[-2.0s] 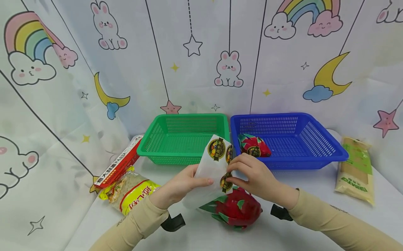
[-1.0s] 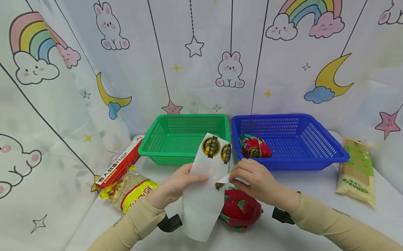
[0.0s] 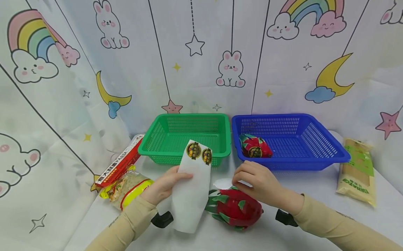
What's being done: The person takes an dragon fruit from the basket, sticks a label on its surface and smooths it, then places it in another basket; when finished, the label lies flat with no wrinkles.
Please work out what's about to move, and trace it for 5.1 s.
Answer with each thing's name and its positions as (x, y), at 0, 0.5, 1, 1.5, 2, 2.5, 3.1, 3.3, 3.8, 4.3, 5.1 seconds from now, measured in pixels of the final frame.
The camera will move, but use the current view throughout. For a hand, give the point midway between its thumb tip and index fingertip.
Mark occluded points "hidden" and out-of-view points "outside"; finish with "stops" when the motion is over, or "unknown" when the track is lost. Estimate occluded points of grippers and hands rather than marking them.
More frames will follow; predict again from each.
red dragon fruit: (238, 208) (238, 208) (238, 208) (238, 208) (238, 208) (243, 207) (232, 196) (230, 194) stops
white sticker backing sheet: (191, 187) (183, 200) (186, 204) (184, 204) (190, 202) stops
round black and gold label: (224, 183) (226, 182) (229, 185) (232, 185) (236, 183) (239, 181) (238, 185) (237, 191) (233, 202) stops
left hand: (196, 174) (184, 189) (183, 187) (183, 185) (215, 203) (241, 208) (228, 193) (226, 192) (223, 193) (226, 196) (231, 193)
right hand: (234, 185) (236, 184) (240, 184) (243, 185) (248, 183) (251, 182) (248, 185) (245, 191) (240, 196) stops

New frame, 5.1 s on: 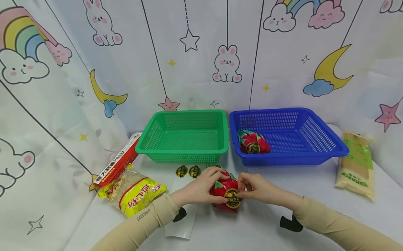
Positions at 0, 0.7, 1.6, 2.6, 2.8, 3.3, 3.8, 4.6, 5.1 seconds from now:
right hand: (240, 194) (241, 197) (240, 205) (234, 187) (233, 187) (234, 188) (233, 190) (226, 186) (228, 185)

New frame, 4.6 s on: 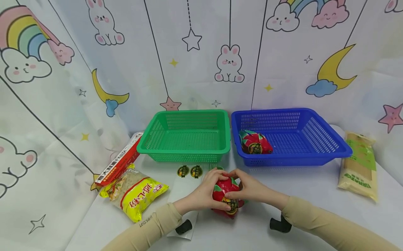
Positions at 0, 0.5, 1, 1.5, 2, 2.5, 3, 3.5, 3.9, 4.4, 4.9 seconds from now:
red dragon fruit: (226, 195) (226, 195) (226, 196) (226, 196) (226, 196) (225, 195) (222, 193) (233, 196) (246, 197) (253, 192) (267, 175)
round black and gold label: (230, 205) (231, 204) (230, 205) (230, 205) (230, 205) (230, 205) (230, 200) (244, 201) (258, 202) (265, 196) (282, 181)
left hand: (230, 194) (229, 193) (229, 194) (229, 196) (229, 195) (221, 189) (220, 191) (225, 192) (225, 181) (223, 173) (232, 176)
right hand: (228, 186) (230, 185) (231, 188) (233, 192) (233, 192) (231, 182) (221, 190) (232, 196) (242, 197) (247, 190) (262, 173)

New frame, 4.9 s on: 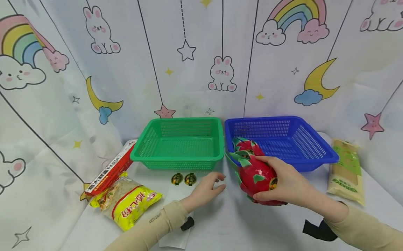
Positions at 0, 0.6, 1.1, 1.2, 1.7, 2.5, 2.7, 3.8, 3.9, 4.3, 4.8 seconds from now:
red dragon fruit: (259, 179) (268, 163) (273, 160) (274, 158) (279, 152) (275, 139) (273, 138) (271, 136) (270, 136) (270, 138) (272, 142)
round black and gold label: (274, 184) (282, 169) (285, 163) (285, 162) (287, 154) (278, 138) (276, 136) hidden hidden hidden (278, 141)
left hand: (226, 182) (235, 175) (240, 168) (240, 167) (243, 164) stops
right hand: (255, 177) (267, 160) (272, 155) (273, 153) (276, 146) (273, 134) (271, 133) (268, 132) (267, 133) (266, 134) (268, 137)

